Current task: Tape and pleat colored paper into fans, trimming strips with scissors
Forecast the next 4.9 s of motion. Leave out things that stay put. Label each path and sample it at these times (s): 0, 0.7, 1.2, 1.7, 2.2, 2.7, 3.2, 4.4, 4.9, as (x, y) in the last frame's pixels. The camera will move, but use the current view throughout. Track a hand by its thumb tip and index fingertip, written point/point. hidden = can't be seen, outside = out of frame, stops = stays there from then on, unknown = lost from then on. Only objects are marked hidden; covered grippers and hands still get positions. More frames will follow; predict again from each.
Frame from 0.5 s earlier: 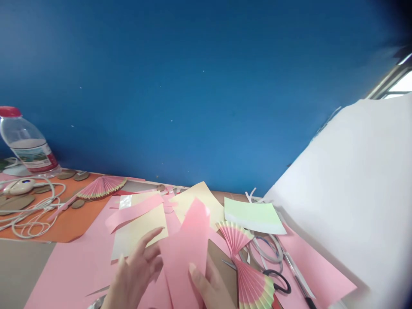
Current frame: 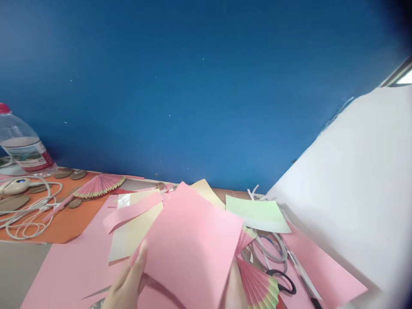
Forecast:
pink square paper sheet: (190, 247) (174, 240) (175, 253) (180, 290) outside outside outside stops
wide pink paper strip: (132, 212) (132, 212) (132, 212) (132, 212) (132, 212) (136, 211) (118, 195) (98, 226) (98, 226)
yellow paper sheet with taped edge: (131, 233) (131, 233) (131, 233) (131, 233) (131, 233) (131, 233) (131, 233) (144, 227) (148, 253)
left hand: (146, 266)/(145, 243) (118, 231)/(140, 220) (109, 227)/(151, 224) unknown
right hand: (206, 242)/(196, 234) (195, 254)/(189, 240) unknown

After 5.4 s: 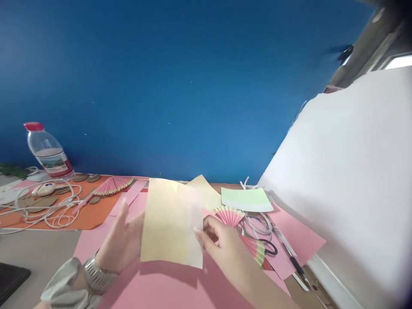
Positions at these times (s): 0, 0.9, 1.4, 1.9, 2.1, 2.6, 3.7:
yellow paper sheet with taped edge: (173, 223) (177, 231) (177, 231) (149, 227) (165, 238) (178, 235) (193, 252)
green paper sheet with taped edge: (246, 200) (240, 193) (241, 193) (235, 214) (196, 249) (182, 239) (194, 259)
left hand: (142, 206)/(167, 214) (168, 221)/(173, 217) (168, 220)/(173, 216) (157, 215)/(161, 224) (161, 217)/(171, 217) (169, 222)/(161, 204) (179, 238)/(186, 243)
right hand: (193, 230)/(204, 244) (251, 199)/(252, 198) (257, 204)/(250, 202) (248, 194)/(240, 194) (215, 225)/(200, 219) (197, 225)/(191, 221) (207, 218)/(208, 229)

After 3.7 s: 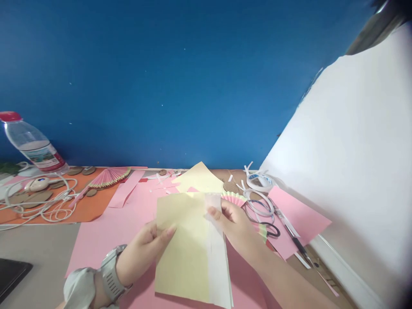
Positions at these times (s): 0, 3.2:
yellow paper sheet with taped edge: (192, 248) (179, 236)
left hand: (179, 229)/(187, 233) (172, 220)/(177, 221)

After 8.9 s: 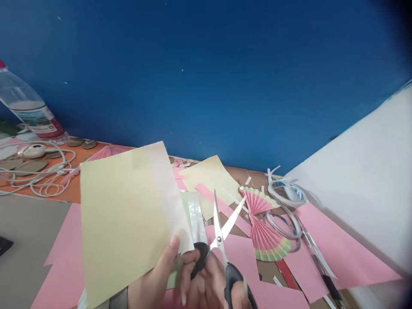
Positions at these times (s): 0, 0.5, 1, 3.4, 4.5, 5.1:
black-handled scissors: (219, 243) (205, 253) (189, 264) (187, 260) stops

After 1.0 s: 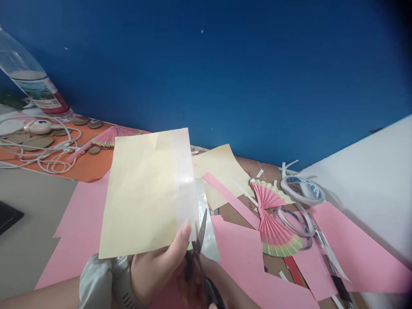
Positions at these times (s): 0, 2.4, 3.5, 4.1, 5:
left hand: (187, 223)/(192, 225) (183, 215)/(185, 221) (182, 213)/(176, 251) (182, 215)/(174, 254) (179, 216)/(173, 255)
right hand: outside/(169, 282) (196, 288)/(189, 295) (198, 283)/(189, 288) (193, 280)/(190, 291) (192, 280)/(190, 291)

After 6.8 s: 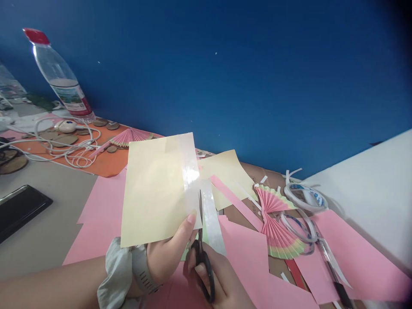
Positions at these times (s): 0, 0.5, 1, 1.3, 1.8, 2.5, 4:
left hand: (195, 211)/(187, 244) (191, 214)/(198, 224) (193, 213)/(197, 232) (194, 213)/(194, 240) (194, 213)/(189, 242) (193, 214)/(187, 246) (190, 210)/(191, 223)

